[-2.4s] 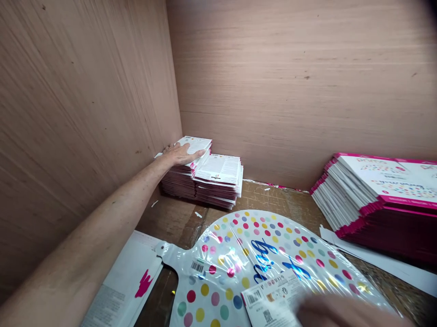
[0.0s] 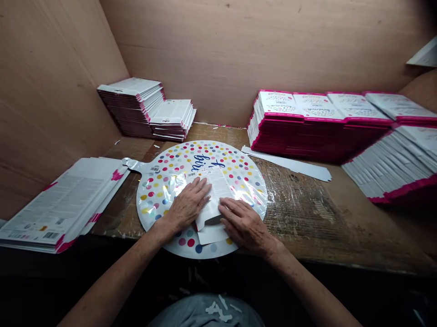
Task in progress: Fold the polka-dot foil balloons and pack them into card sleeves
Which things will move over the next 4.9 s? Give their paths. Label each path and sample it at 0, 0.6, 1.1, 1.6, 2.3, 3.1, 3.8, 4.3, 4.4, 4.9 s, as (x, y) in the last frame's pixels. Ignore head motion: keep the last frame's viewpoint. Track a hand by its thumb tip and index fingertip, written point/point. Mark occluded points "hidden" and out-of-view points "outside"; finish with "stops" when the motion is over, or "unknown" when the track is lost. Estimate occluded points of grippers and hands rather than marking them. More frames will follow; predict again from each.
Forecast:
white and pink card sleeve: (213, 204) (217, 204) (229, 213) (225, 207) (221, 205) (209, 212) (122, 83) (128, 83) stops
polka-dot foil birthday balloon: (201, 189) (201, 189) (201, 189) (201, 189) (201, 189) (201, 189) (201, 189) (201, 189) (212, 193) (213, 186)
left hand: (208, 196)/(211, 186) (214, 205)/(218, 194) (224, 215)/(228, 200) (220, 251)/(221, 243) (229, 230)/(226, 225) (200, 226)/(199, 229) (109, 80)/(108, 84) (143, 201)/(137, 213) (147, 201)/(146, 209) (137, 176)/(145, 181)
right hand: (226, 220)/(219, 209) (216, 223)/(219, 223) (240, 269)/(246, 249) (240, 245)/(236, 240) (233, 241)/(228, 229) (247, 261)/(253, 269) unknown

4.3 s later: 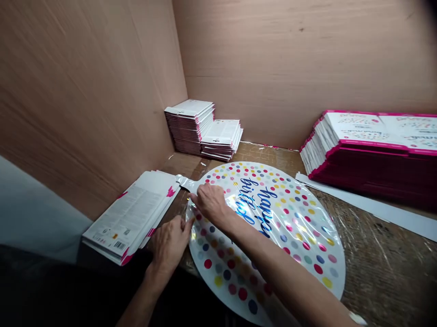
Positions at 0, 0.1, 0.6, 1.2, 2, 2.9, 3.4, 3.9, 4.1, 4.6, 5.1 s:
polka-dot foil birthday balloon: (259, 223) (265, 227) (265, 218) (268, 225) (258, 225) (301, 222) (262, 234) (279, 187) (275, 189) (273, 191) (297, 204)
left hand: (191, 222)/(184, 233) (195, 224)/(193, 232) (189, 196)/(194, 201) (201, 193)/(194, 202) (257, 289)/(240, 285) (316, 233)/(281, 243) (272, 228)/(262, 212) (256, 193)/(246, 197) (246, 195)/(239, 185) (263, 195)/(255, 181) (268, 199)/(255, 202)
right hand: (194, 195)/(201, 198) (189, 197)/(192, 197) (203, 194)/(204, 199) (205, 196)/(203, 203) (310, 225)/(311, 232) (272, 270)/(269, 245) (328, 254)/(308, 236) (311, 191)/(311, 201) (326, 199)/(327, 213) (304, 215)/(298, 198) unknown

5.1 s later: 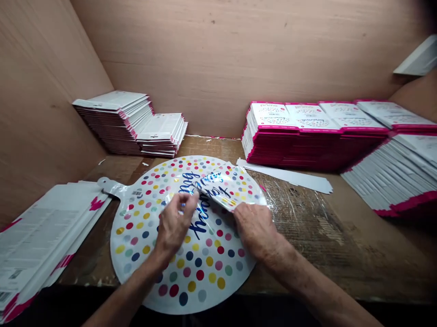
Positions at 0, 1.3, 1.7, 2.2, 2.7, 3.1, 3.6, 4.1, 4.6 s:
polka-dot foil birthday balloon: (231, 191) (199, 207) (208, 214) (194, 245) (192, 218) (192, 211) (192, 228) (222, 261) (229, 258)
white and pink card sleeve: (40, 238) (40, 238) (40, 238) (40, 238) (40, 238) (40, 238) (40, 238) (5, 262) (24, 250)
left hand: (199, 192)/(196, 196) (179, 210)/(175, 213) (171, 213)/(171, 211) (172, 239)/(188, 232) (174, 232)/(172, 235) (182, 213)/(174, 230) (178, 215)/(173, 214) (90, 231)/(85, 232) (40, 235)/(43, 243)

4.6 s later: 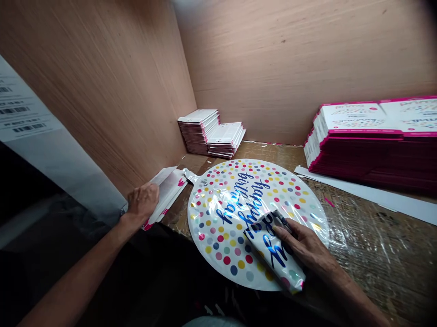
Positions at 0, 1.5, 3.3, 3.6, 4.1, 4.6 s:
white and pink card sleeve: (156, 193) (252, 193) (258, 208) (282, 226) (296, 240) (296, 244)
left hand: (161, 188)/(160, 194) (247, 215)/(247, 220) (243, 199)/(266, 203) (248, 212)/(242, 226) (286, 243)/(293, 233) (287, 244)/(293, 234)
right hand: (275, 229)/(280, 238) (268, 221)/(278, 228) unknown

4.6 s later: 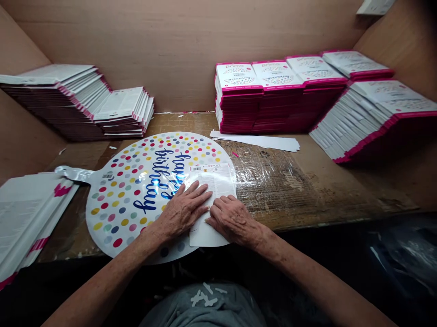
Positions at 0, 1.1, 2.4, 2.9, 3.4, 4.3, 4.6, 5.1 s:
white and pink card sleeve: (213, 203) (221, 193) (33, 73) (40, 73) stops
polka-dot foil birthday balloon: (162, 188) (162, 188) (162, 188) (162, 188) (168, 195) (177, 198) (190, 199) (184, 192)
left hand: (207, 206)/(213, 195) (208, 212)/(197, 203) outside/(2, 87) (92, 216)/(91, 231) (72, 202)/(90, 206) unknown
right hand: (208, 219)/(217, 218) (227, 240)/(224, 221) (147, 224)/(163, 226) (90, 195)/(105, 199) (96, 187)/(105, 193) (178, 166)/(185, 172) (204, 165)/(209, 170) (197, 173)/(198, 161)

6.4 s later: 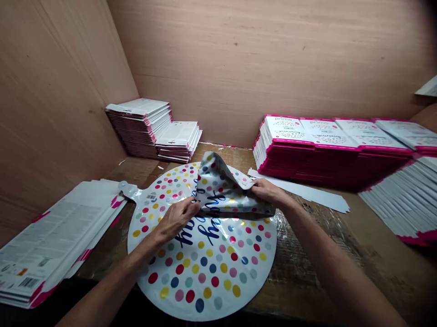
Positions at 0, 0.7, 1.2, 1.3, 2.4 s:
polka-dot foil birthday balloon: (229, 191) (228, 188) (227, 206) (224, 216) (209, 217)
left hand: (200, 202)/(198, 201) (211, 206)/(204, 191) (215, 220)/(216, 234) (216, 223)/(212, 235) (179, 228)/(176, 213)
right hand: (246, 191)/(248, 197) (241, 211)/(234, 197) (217, 251)/(218, 228) (212, 275)/(213, 231) (212, 209)/(220, 215)

